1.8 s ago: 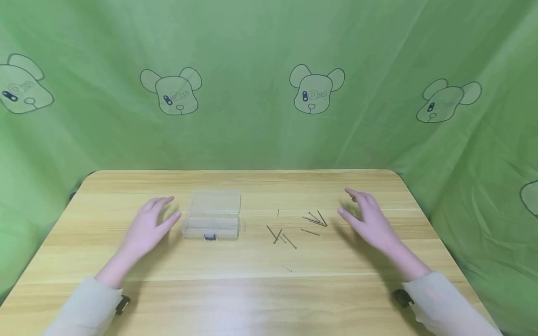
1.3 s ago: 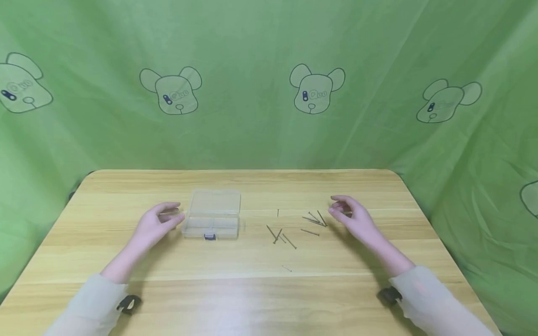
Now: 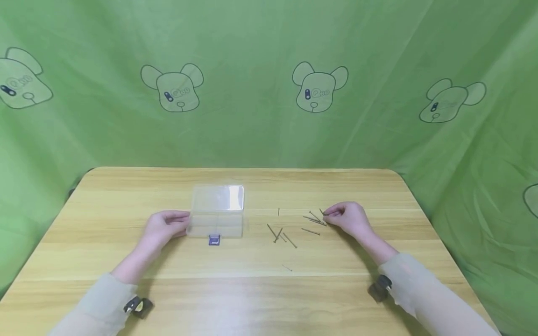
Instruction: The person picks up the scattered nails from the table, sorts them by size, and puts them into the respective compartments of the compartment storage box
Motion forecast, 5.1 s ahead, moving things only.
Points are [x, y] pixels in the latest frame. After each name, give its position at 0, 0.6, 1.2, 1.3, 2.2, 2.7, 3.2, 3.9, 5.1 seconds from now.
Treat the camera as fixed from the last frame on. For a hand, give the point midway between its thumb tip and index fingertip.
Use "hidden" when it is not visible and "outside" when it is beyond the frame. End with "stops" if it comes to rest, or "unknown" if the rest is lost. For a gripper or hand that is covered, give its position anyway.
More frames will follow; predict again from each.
long metal nail: [324, 216] [323, 215] [306, 206] [300, 205] [250, 203] [233, 213] [232, 218] stops
right hand: [336, 216] [337, 216] [320, 207] [314, 205] [265, 203] [247, 213] [245, 215] [255, 207] [321, 202]

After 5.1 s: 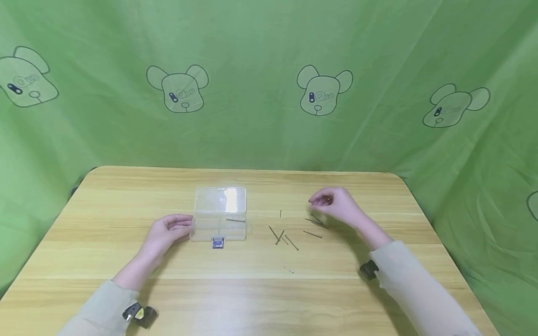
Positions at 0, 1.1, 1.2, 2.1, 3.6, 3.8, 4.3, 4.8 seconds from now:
long metal nail: [317, 218] hidden hidden [308, 211] [232, 215] [231, 218] [231, 221] [233, 222]

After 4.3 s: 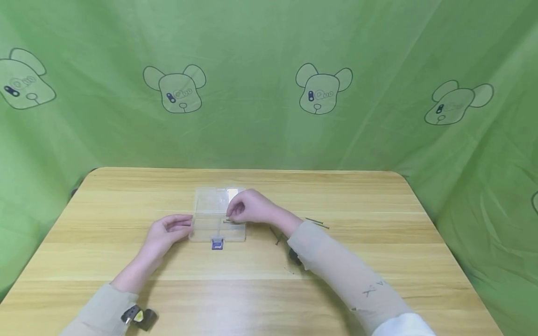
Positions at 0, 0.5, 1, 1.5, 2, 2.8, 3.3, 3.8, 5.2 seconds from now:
long metal nail: [314, 220] [314, 220] [314, 220] [314, 220] [314, 220] [313, 219] [312, 218] [296, 209] [231, 218]
right hand: [244, 217] [261, 208] [290, 205] [315, 208] [322, 215] [321, 217] [322, 218] [306, 210] [243, 216]

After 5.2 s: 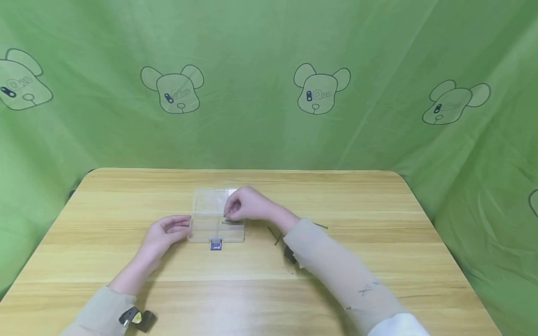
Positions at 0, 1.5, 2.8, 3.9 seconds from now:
right hand: [241, 216] [271, 203] [322, 214] [328, 221]

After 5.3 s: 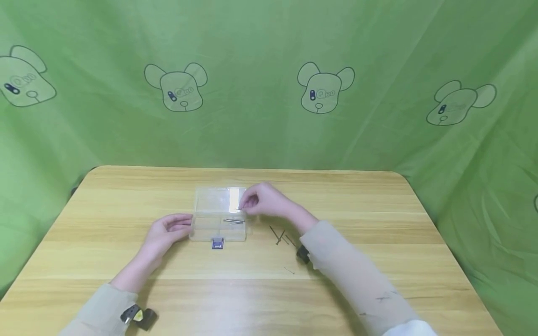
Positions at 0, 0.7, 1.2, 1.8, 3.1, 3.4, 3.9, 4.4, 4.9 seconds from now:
long metal nail: [244, 209] [232, 218] stops
long metal nail: [314, 234] [314, 234] [314, 234] [314, 234] [314, 234] [314, 234] [314, 232] [313, 230] [294, 219]
right hand: [257, 209] [245, 216] [246, 216] [271, 206] [322, 223] [327, 230] [329, 232] [327, 230] [308, 219]

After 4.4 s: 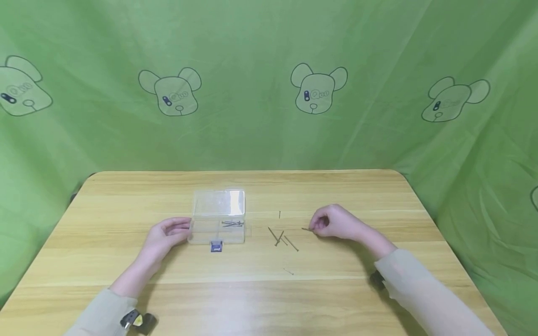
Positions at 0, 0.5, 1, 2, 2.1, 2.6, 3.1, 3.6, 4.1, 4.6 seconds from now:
long metal nail: [311, 231] [292, 219] [267, 210] [234, 218] [233, 219] [231, 222] stops
right hand: [325, 230] [306, 220] [282, 211] [250, 218] [249, 219] [246, 220] [250, 218] [270, 216] [292, 222] [304, 232]

